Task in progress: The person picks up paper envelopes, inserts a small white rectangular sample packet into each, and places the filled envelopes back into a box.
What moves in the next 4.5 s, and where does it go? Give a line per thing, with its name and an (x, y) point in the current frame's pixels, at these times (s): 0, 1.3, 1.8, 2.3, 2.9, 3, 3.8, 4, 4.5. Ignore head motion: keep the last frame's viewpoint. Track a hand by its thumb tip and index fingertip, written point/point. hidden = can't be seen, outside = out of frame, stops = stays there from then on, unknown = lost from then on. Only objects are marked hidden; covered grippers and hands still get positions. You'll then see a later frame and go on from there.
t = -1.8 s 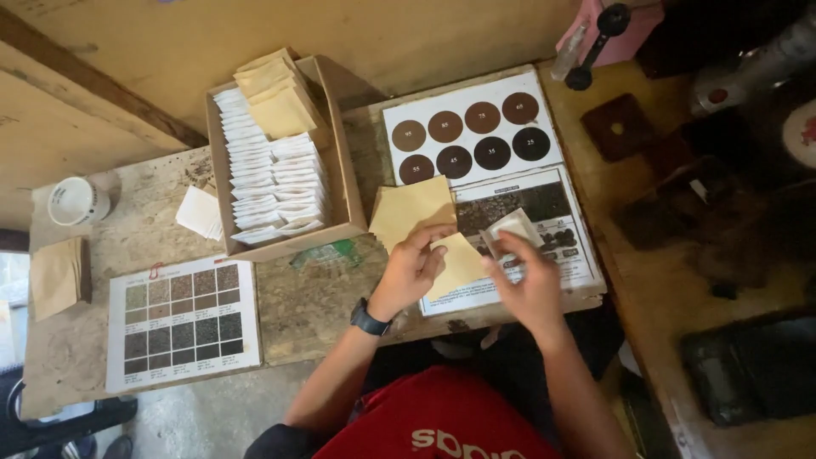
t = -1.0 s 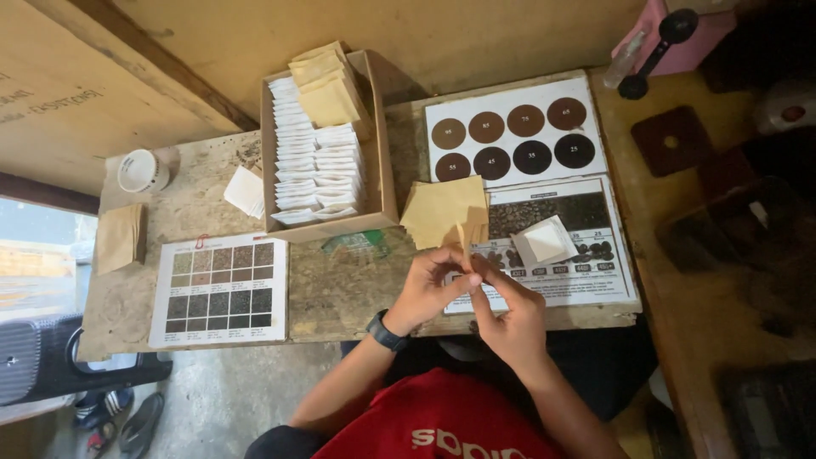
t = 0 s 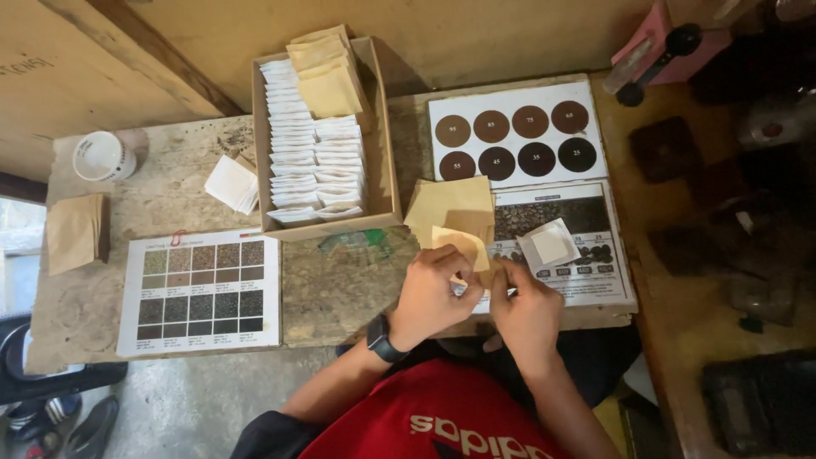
tan paper envelope: (463, 252) (482, 267) (493, 271) (487, 275) (479, 271) stops
white sample packet: (548, 246) (548, 246) (548, 246) (548, 246) (547, 246) (550, 245) (550, 246) (557, 249) (528, 264)
left hand: (476, 276)/(465, 285) (463, 272)/(476, 233) (480, 275)/(488, 232) (490, 277)/(494, 244) (469, 275)/(477, 240) (467, 275)/(476, 242) (462, 275)/(470, 235) (463, 275)/(468, 235) (467, 281)/(475, 237)
right hand: (502, 271)/(499, 264) (506, 274)/(492, 261) (473, 286)/(481, 279) (478, 286)/(476, 277) (544, 247)/(556, 242) (538, 250)/(582, 236) (548, 247)/(567, 248) (548, 248)/(566, 263) (522, 266)/(543, 286)

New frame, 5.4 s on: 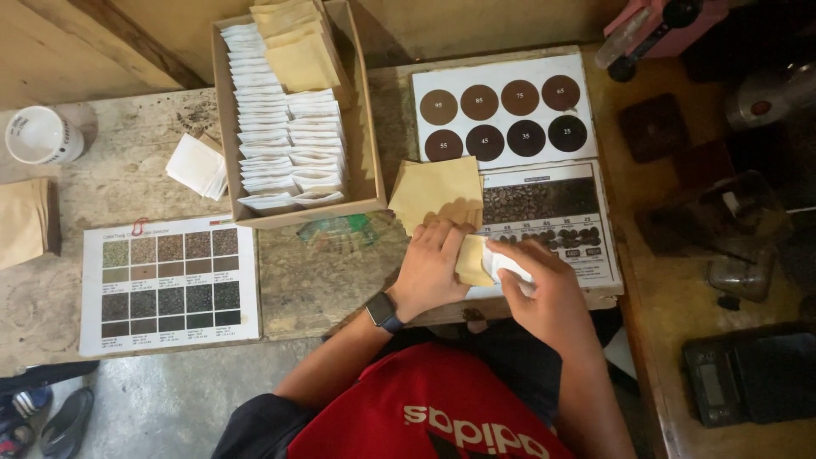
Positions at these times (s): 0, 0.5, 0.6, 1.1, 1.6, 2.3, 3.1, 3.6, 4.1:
tan paper envelope: (471, 260) (472, 264) (472, 265) (474, 264) (474, 262) (500, 231) (480, 240) (507, 224) (504, 226)
white sample packet: (506, 264) (508, 269) (508, 270) (512, 261) (515, 261) (523, 264) (485, 277) (536, 256) (526, 261)
left hand: (463, 272)/(474, 228) (465, 275)/(470, 236) (466, 276)/(473, 238) (468, 276)/(472, 237) (470, 272)/(470, 236) (492, 266)/(452, 211) (483, 229)/(499, 221) (518, 264)/(505, 247) (513, 264)/(503, 274)
right hand: (506, 273)/(489, 244) (499, 268)/(488, 258) (497, 268)/(484, 258) (494, 267)/(509, 238) (497, 264)/(514, 257) (513, 253)/(517, 246) (496, 268)/(494, 269) (524, 257)/(527, 242) (524, 268)/(529, 278)

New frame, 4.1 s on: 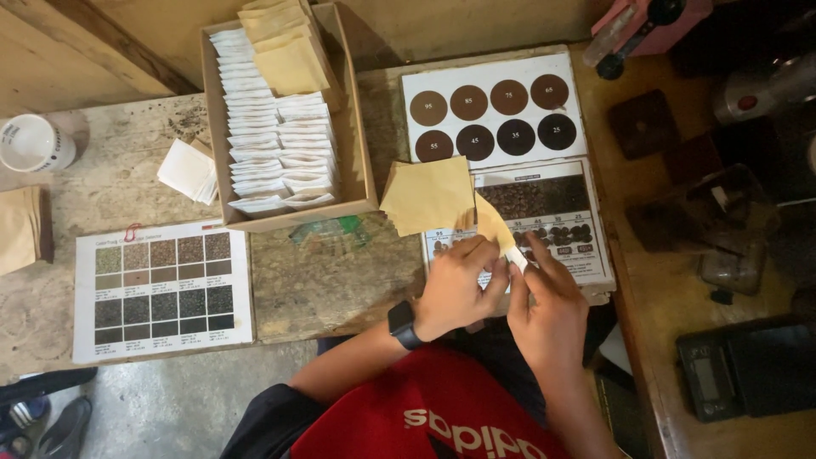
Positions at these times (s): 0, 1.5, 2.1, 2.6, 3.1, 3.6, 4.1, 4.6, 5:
tan paper envelope: (493, 224) (426, 287) (373, 235) (370, 242) (350, 239) (304, 240) (338, 99) (292, 70) (285, 74)
left hand: (502, 262)/(493, 271) (429, 289)/(426, 275) (363, 251)/(360, 234) (349, 265)/(340, 248) (346, 267)/(336, 260) (313, 235)/(308, 229) (297, 123)/(283, 97) (310, 124)/(313, 105) (292, 123)/(294, 102)
right hand: (514, 265)/(519, 275) (455, 282)/(452, 278) (377, 248)/(413, 179) (380, 272)/(382, 244) (359, 253)/(363, 237) (330, 223)/(307, 207) (358, 100)/(384, 105) (325, 75)/(324, 76) (309, 99)/(302, 61)

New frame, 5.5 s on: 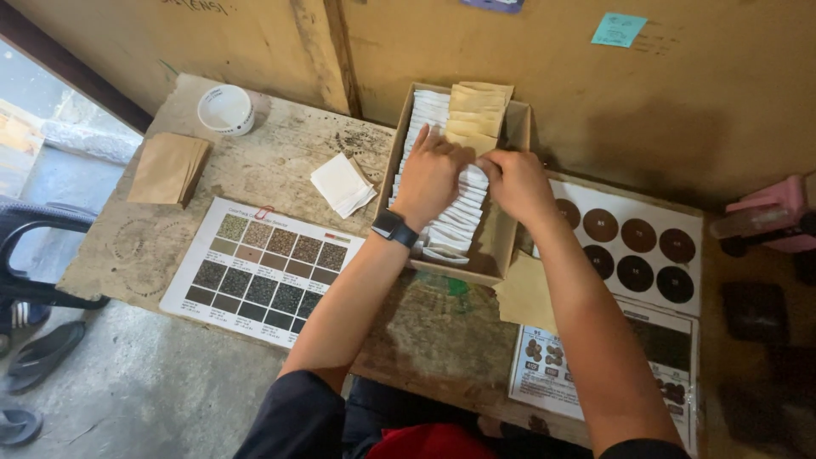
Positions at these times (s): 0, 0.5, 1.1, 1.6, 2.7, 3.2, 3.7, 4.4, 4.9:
white sample packet: (474, 171) (476, 165) (473, 173) (472, 172) (641, 315) (657, 365) (669, 371) stops
tan paper envelope: (527, 293) (527, 293) (527, 293) (527, 293) (527, 293) (572, 304) (553, 290) (558, 291) (599, 327)
left hand: (466, 166)/(473, 163) (467, 169)/(471, 155) (461, 168)/(464, 165) (459, 167)/(461, 165) (473, 152)/(476, 146) (569, 308)/(573, 299) (563, 310)/(560, 303) (579, 314)/(568, 305) (602, 334)/(596, 341)
right hand: (481, 164)/(477, 165) (490, 173)/(485, 168) (494, 174)/(486, 163) (491, 172)/(483, 161) (664, 330)/(668, 320) (659, 365)/(682, 362) (570, 310)/(588, 307) (583, 311)/(595, 309) (596, 362)/(623, 354)

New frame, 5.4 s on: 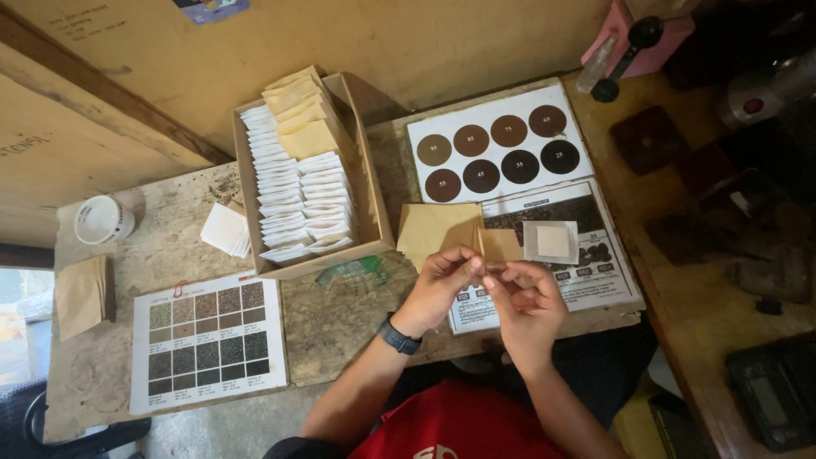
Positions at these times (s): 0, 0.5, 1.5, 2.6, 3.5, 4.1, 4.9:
tan paper envelope: (482, 249) (483, 253) (495, 266) (500, 262) (506, 299) (508, 301) (490, 293)
left hand: (483, 258)/(483, 263) (486, 264)/(485, 272) (498, 292)/(497, 296) (506, 302)/(499, 305) (499, 307)/(510, 260) (501, 313)/(514, 266) (500, 301)/(496, 273)
right hand: (490, 279)/(509, 263) (485, 286)/(505, 278) (501, 285)/(507, 269) (514, 300)/(511, 293) (533, 314)/(504, 297) (502, 320)/(502, 317) (573, 301)/(554, 285)

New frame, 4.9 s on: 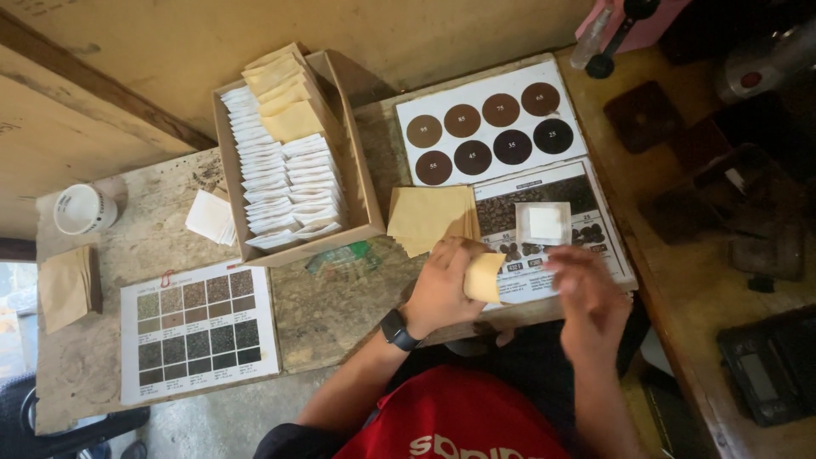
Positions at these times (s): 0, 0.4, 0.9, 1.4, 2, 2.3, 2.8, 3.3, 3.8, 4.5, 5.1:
tan paper envelope: (483, 277) (472, 274) (479, 282) (493, 289) (496, 261) (511, 250) (488, 252) (497, 258) (489, 270) (476, 269) (477, 276)
left hand: (492, 284)/(489, 256) (483, 284)/(477, 253) (491, 290)/(485, 254) (485, 288)/(493, 255) (503, 294)/(490, 291) (483, 289)/(475, 302) (492, 284)/(486, 297) (506, 301)/(500, 311) (461, 230)/(489, 222) (451, 238)/(458, 205) (460, 256)/(471, 206)
right hand: (566, 282)/(548, 267) (507, 285)/(507, 278) (493, 291)/(490, 290) (511, 301)/(496, 295) (503, 280)/(505, 278) (531, 277)/(527, 281) (521, 286)/(503, 283) (500, 323)/(503, 253) (526, 294)/(515, 285) (466, 331)/(481, 309) (505, 296)/(471, 321)

